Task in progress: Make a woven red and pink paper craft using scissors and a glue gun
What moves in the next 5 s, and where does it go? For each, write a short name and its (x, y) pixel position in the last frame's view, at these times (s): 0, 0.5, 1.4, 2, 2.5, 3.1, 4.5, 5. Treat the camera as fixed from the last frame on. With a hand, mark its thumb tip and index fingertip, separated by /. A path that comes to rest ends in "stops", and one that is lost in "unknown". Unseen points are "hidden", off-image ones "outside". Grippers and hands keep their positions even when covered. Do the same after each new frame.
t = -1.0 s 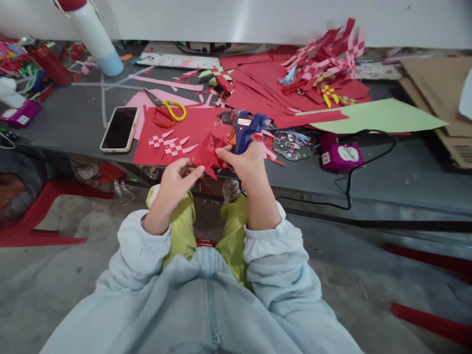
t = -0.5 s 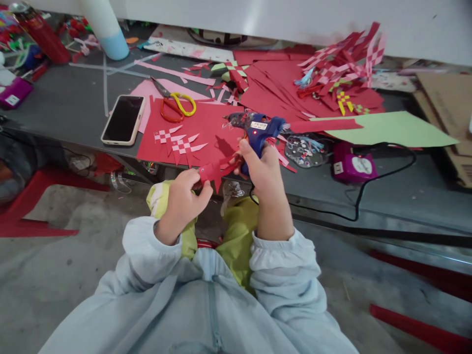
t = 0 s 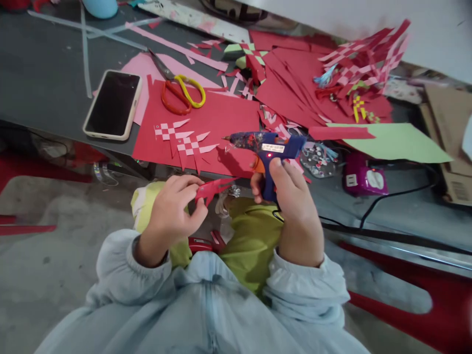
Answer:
blue hot glue gun: (270, 149) (253, 162) (249, 162) (252, 163) (255, 164) (261, 168) (301, 147) (272, 145)
red woven paper fish: (211, 189) (206, 200) (205, 200) (205, 198) (204, 198) (203, 197) (203, 192) (212, 191)
left hand: (198, 198)/(203, 200) (195, 207)/(192, 212) (193, 208)/(188, 213) (193, 208)/(188, 213) (192, 207)/(187, 212) (192, 206)/(187, 212) (192, 199)/(196, 203) (202, 198)/(205, 203)
right hand: (269, 157)/(257, 177) (253, 170)/(244, 190) (247, 171)/(246, 202) (249, 173)/(248, 203) (252, 174)/(252, 204) (257, 178)/(257, 209) (280, 168)/(271, 184) (278, 165)/(290, 151)

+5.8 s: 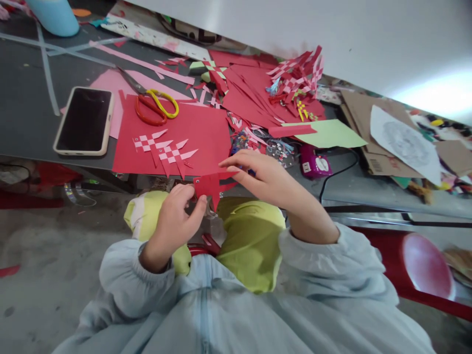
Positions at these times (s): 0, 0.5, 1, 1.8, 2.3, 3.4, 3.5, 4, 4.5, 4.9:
red woven paper fish: (208, 186) (209, 179) (198, 167) stops
left hand: (202, 196)/(194, 209) (205, 194)/(200, 200) (196, 191)/(190, 174) (197, 182)/(189, 163) (196, 182)/(189, 163) (196, 185)/(188, 169) (196, 185)/(188, 169) (196, 185)/(189, 166) stops
right hand: (227, 170)/(219, 170) (210, 166)/(213, 172) (198, 158)/(207, 164) (198, 159)/(207, 167) (199, 159)/(208, 167) (202, 158)/(205, 164) (201, 159)/(205, 164) stops

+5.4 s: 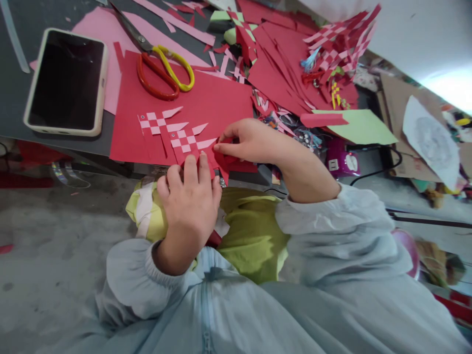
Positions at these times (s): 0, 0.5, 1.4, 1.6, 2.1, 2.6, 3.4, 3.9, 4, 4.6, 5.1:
left hand: (213, 178)/(203, 154) (213, 179)/(203, 155) (211, 183)/(205, 157) (210, 184)/(204, 156) (208, 183)/(202, 156) (208, 183)/(201, 157) (199, 179)/(191, 158) (81, 59)/(74, 77) (80, 57)/(76, 83) (139, 130)/(132, 109) (140, 132)/(138, 100)
right hand: (215, 148)/(220, 154) (227, 138)/(230, 136) (218, 166)/(208, 151) (218, 165)/(208, 152) (216, 169)/(204, 154) (218, 168)/(205, 156) (227, 160)/(215, 151) (214, 168)/(220, 177) (213, 168)/(219, 176) (219, 175)/(223, 184) (218, 174)/(218, 178)

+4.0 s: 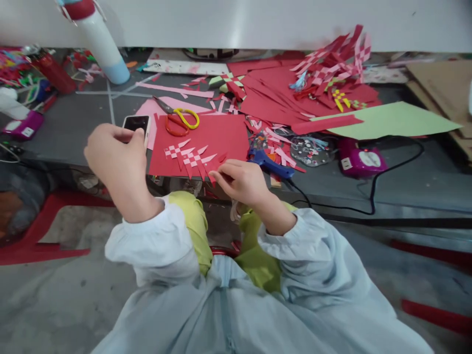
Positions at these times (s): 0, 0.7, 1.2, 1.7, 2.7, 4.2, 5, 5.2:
red woven paper fish: (211, 168) (214, 167) (214, 168) (216, 171) (222, 153) (216, 163) stops
pink and red checkered paper fish: (173, 151) (174, 151) (174, 151) (175, 145) (179, 128) (204, 119) (204, 120) (206, 117)
pink and red checkered paper fish: (192, 158) (192, 158) (192, 158) (198, 159) (208, 144) (213, 138) stops
left hand: (141, 131)/(139, 140) (168, 156)/(165, 145) (168, 157)/(167, 139) unknown
right hand: (211, 174)/(221, 182) (214, 178)/(223, 186) (217, 179)/(222, 183) (206, 188)/(215, 171) (218, 157)/(214, 157) (209, 164)/(211, 165) (210, 170)/(213, 154) (212, 170)/(211, 154)

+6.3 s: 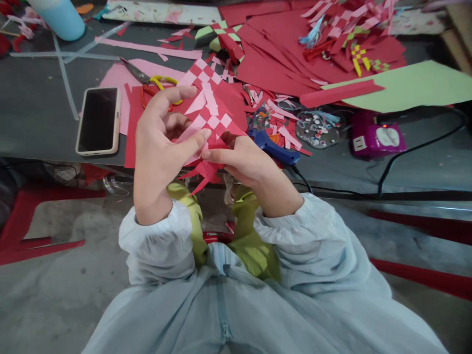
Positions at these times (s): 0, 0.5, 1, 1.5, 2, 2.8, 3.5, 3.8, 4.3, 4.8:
red woven paper fish: (211, 157) (212, 158) (208, 155) (206, 150) (209, 154) (216, 157) (217, 164) (216, 163) (239, 138) (233, 131)
pink and red checkered paper fish: (203, 76) (201, 79) (193, 78) (193, 71) (195, 72) (189, 86) (175, 97) (174, 122) (171, 132) (166, 141)
pink and red checkered paper fish: (216, 126) (217, 127) (208, 123) (206, 120) (208, 122) (208, 124) (199, 135) (198, 132) (223, 127) (205, 115)
left hand: (214, 134)/(195, 99) (213, 136)/(195, 100) (208, 131)/(185, 97) (204, 130)/(186, 99) (199, 122)/(172, 106) (199, 123)/(184, 117) (192, 116)/(178, 111) (189, 120)/(181, 112) (169, 117)/(165, 120) (174, 137)/(166, 123)
right hand: (197, 154)/(198, 144) (199, 154)/(199, 145) (203, 167)/(202, 157) (200, 158)/(209, 161) (200, 152)/(206, 153) (203, 142)/(205, 145) (194, 156)/(207, 160) (199, 147)/(196, 146) (220, 128)/(206, 117) (232, 117)/(205, 105)

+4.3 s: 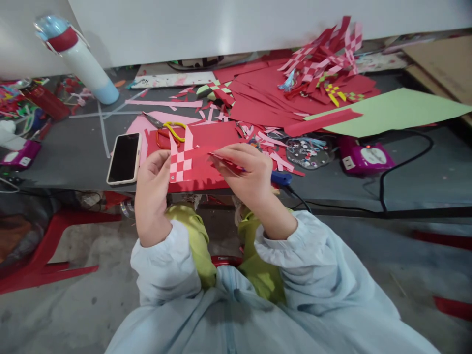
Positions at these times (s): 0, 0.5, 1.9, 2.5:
blue hot glue gun: (279, 177) (279, 177) (279, 177) (253, 165)
red woven paper fish: (233, 167) (225, 164) (212, 170) hidden
pink and red checkered paper fish: (181, 165) (176, 174) (168, 167) (174, 152)
pink and red checkered paper fish: (220, 159) (204, 154) (189, 162) (192, 152)
left hand: (179, 155)/(176, 157) (181, 171)/(177, 161) (184, 174)/(174, 168) (179, 163)/(165, 156)
right hand: (217, 160)/(206, 153) (224, 154)/(203, 147) (196, 167)/(185, 161) (254, 176)/(264, 154)

